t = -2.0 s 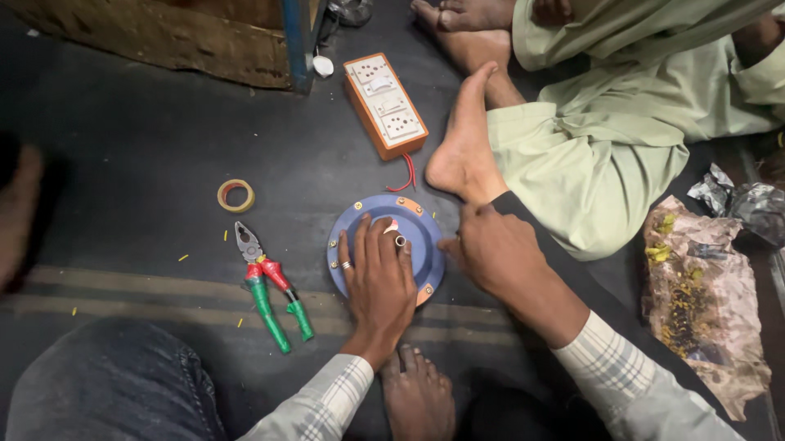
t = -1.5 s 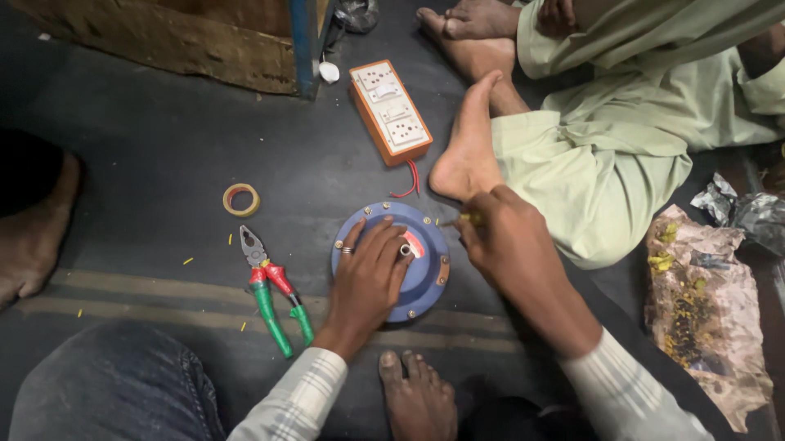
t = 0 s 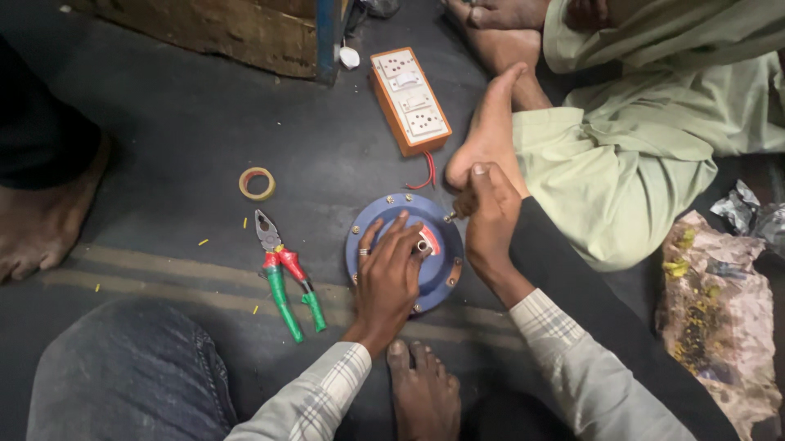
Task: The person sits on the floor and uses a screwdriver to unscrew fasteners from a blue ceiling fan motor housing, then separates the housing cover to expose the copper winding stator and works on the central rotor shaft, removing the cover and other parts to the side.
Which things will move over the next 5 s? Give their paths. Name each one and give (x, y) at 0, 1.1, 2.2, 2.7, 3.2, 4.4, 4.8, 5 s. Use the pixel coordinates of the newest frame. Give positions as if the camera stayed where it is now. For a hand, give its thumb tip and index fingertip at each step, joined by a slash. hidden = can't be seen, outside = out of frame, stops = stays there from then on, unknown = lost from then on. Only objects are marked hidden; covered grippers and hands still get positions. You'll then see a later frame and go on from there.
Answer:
yellow screwdriver: (456, 214) (459, 217) (465, 223) (462, 221) (479, 220) (468, 225) (459, 228) (473, 222)
right hand: (480, 167)/(465, 186) (480, 179)/(470, 197) (481, 187)/(475, 198) (502, 186)/(475, 209) (508, 178)/(492, 183) (511, 172)/(494, 194) (475, 181)/(471, 207) (470, 197)/(484, 204)

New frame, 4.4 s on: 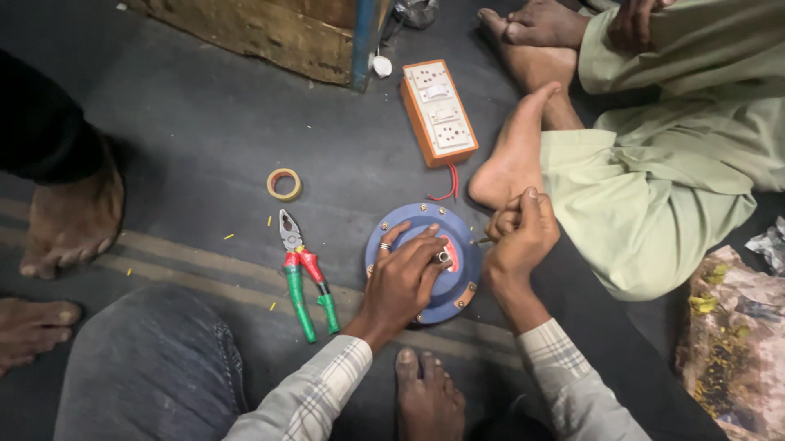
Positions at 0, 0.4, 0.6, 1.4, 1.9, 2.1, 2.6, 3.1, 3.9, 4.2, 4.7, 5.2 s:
yellow screwdriver: (486, 239) (477, 242) (491, 236) (487, 239) (515, 265) (517, 249) (504, 247) (503, 244) (485, 241) (483, 241) (484, 241) (486, 236)
right hand: (535, 190)/(515, 210) (497, 196)/(491, 221) (491, 211)/(504, 219) (496, 238)/(510, 234) (514, 277)/(507, 261) (515, 261)/(513, 243) (502, 256)/(504, 242) (498, 252)/(505, 239) (491, 244)/(518, 237) (485, 241)/(509, 230) (490, 239)/(510, 237) (495, 237)/(497, 216)

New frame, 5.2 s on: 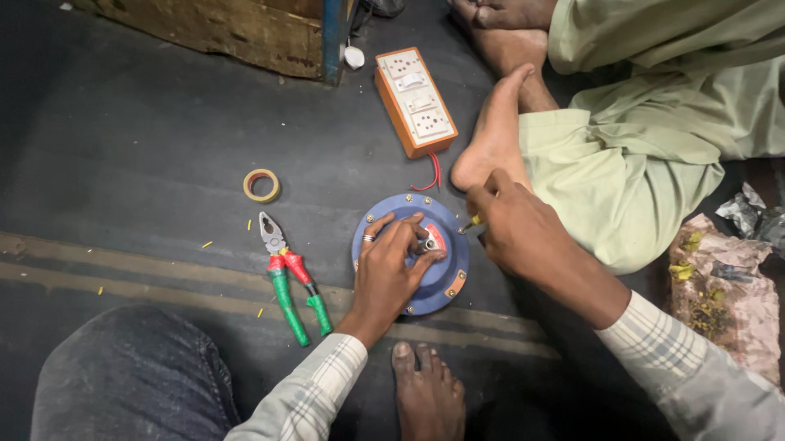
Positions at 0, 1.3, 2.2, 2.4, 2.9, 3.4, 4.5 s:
yellow screwdriver: (472, 223) (491, 207) (473, 224) (465, 281) (434, 316) (403, 337) (466, 271)
left hand: (443, 254)/(419, 247) (409, 247)/(393, 229) (365, 222)/(350, 219) (346, 237)/(342, 237) (333, 273)/(334, 284) (344, 286)/(358, 295) (303, 256)/(308, 231)
right hand: (481, 224)/(481, 203) (504, 220)/(498, 201) (462, 228)/(466, 213) (428, 272)/(433, 256) (414, 312)/(428, 305) (388, 323)/(391, 303) (449, 274)/(457, 264)

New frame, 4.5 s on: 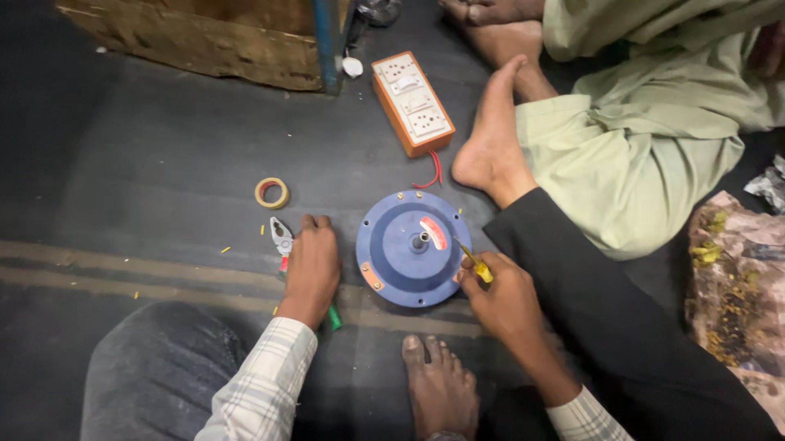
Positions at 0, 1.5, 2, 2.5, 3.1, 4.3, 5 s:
yellow screwdriver: (478, 266) (335, 237) (353, 258) (333, 234) (344, 224) (342, 216) (326, 158)
blue domed motor cover: hidden (426, 227) (425, 244) (419, 232) (415, 233) (409, 233) (422, 191)
left hand: (319, 259)/(323, 235) (360, 211)/(358, 201) (386, 236)/(360, 211) (370, 224)/(353, 208) (370, 213)/(355, 205) (376, 211)/(353, 204) (356, 166)/(355, 171)
right hand: (462, 270)/(470, 259) (488, 198)/(488, 196) (451, 230)/(467, 199) (453, 225)/(473, 190) (442, 225)/(461, 195) (435, 223)/(464, 199) (461, 185)/(477, 143)

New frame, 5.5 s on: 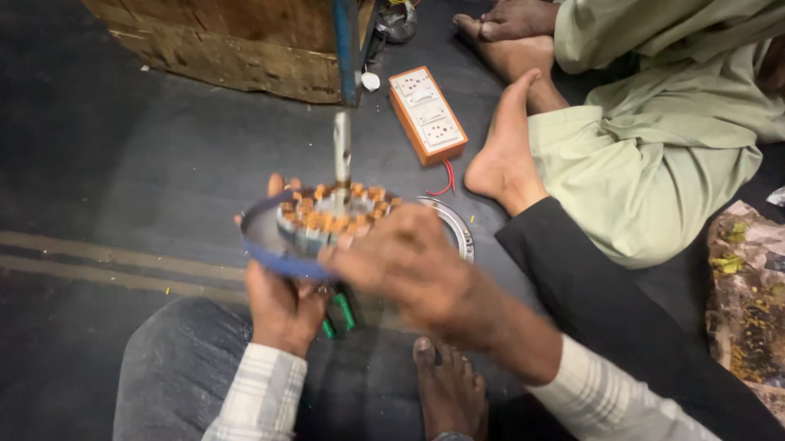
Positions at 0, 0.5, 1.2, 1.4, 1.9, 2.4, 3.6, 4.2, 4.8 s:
yellow screwdriver: hidden hidden (288, 283) (291, 285) (297, 287) (303, 288) (308, 286) (316, 290) (315, 289)
blue domed motor cover: (300, 239) (356, 269) (366, 297) (367, 301) (372, 303) (379, 306) (387, 305) stops
copper-wound stator with shaft: (340, 213) (360, 256) (378, 293) (379, 297) (385, 299) (392, 302) (400, 303) (405, 305) (406, 306)
left hand: (237, 208)/(280, 169) (291, 272)/(314, 249) (320, 311)/(331, 268) (325, 311)/(338, 266) (331, 310)/(343, 263) (338, 316)/(349, 257) (342, 315)/(353, 257) (348, 321)/(355, 256) (350, 323)/(359, 257)
right hand: (363, 294)/(331, 258) (409, 322)/(393, 313) (423, 310)/(413, 272) (431, 320)/(423, 291) (424, 315)/(434, 291) (429, 308)/(435, 297) (444, 327)/(446, 303) (455, 341)/(446, 309) (454, 327)/(459, 309)

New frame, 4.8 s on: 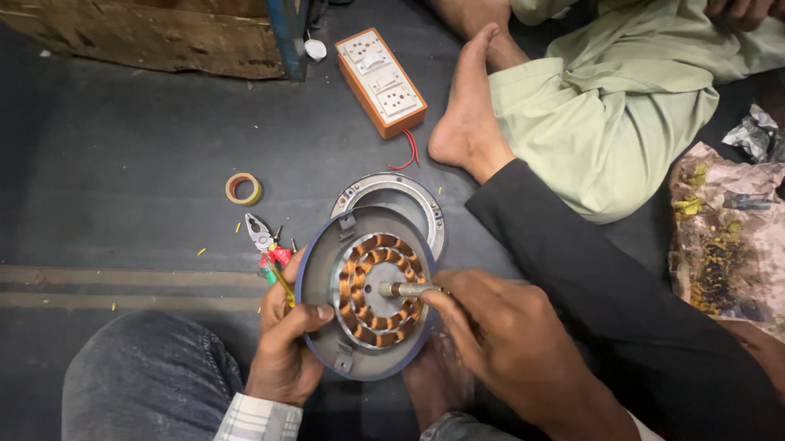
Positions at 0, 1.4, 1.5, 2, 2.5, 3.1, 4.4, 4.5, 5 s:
yellow screwdriver: (283, 283) (294, 284) (294, 283) (292, 282) (287, 280) (292, 280) (297, 344) (304, 346) (319, 357)
blue domed motor cover: (365, 293) (374, 294) (375, 294) (373, 294) (372, 292) (373, 289) (368, 358) (374, 358) (383, 364)
copper-wound stator with shaft: (380, 289) (388, 291) (389, 291) (388, 292) (385, 291) (384, 285) (367, 357) (371, 359) (375, 368)
left hand: (324, 313)/(327, 243) (333, 313)/(339, 239) (333, 313)/(338, 239) (330, 313)/(336, 239) (325, 311)/(335, 238) (330, 310)/(337, 237) (310, 337)/(315, 352) (312, 340)/(313, 353) (329, 348)/(312, 382)
right hand: (430, 305)/(434, 285) (437, 336)/(439, 285) (447, 323)/(436, 291) (437, 323)/(444, 278) (435, 296)/(455, 292) (419, 299)/(425, 271) (374, 374)/(388, 367) (381, 376)/(393, 371) (378, 382)/(381, 374)

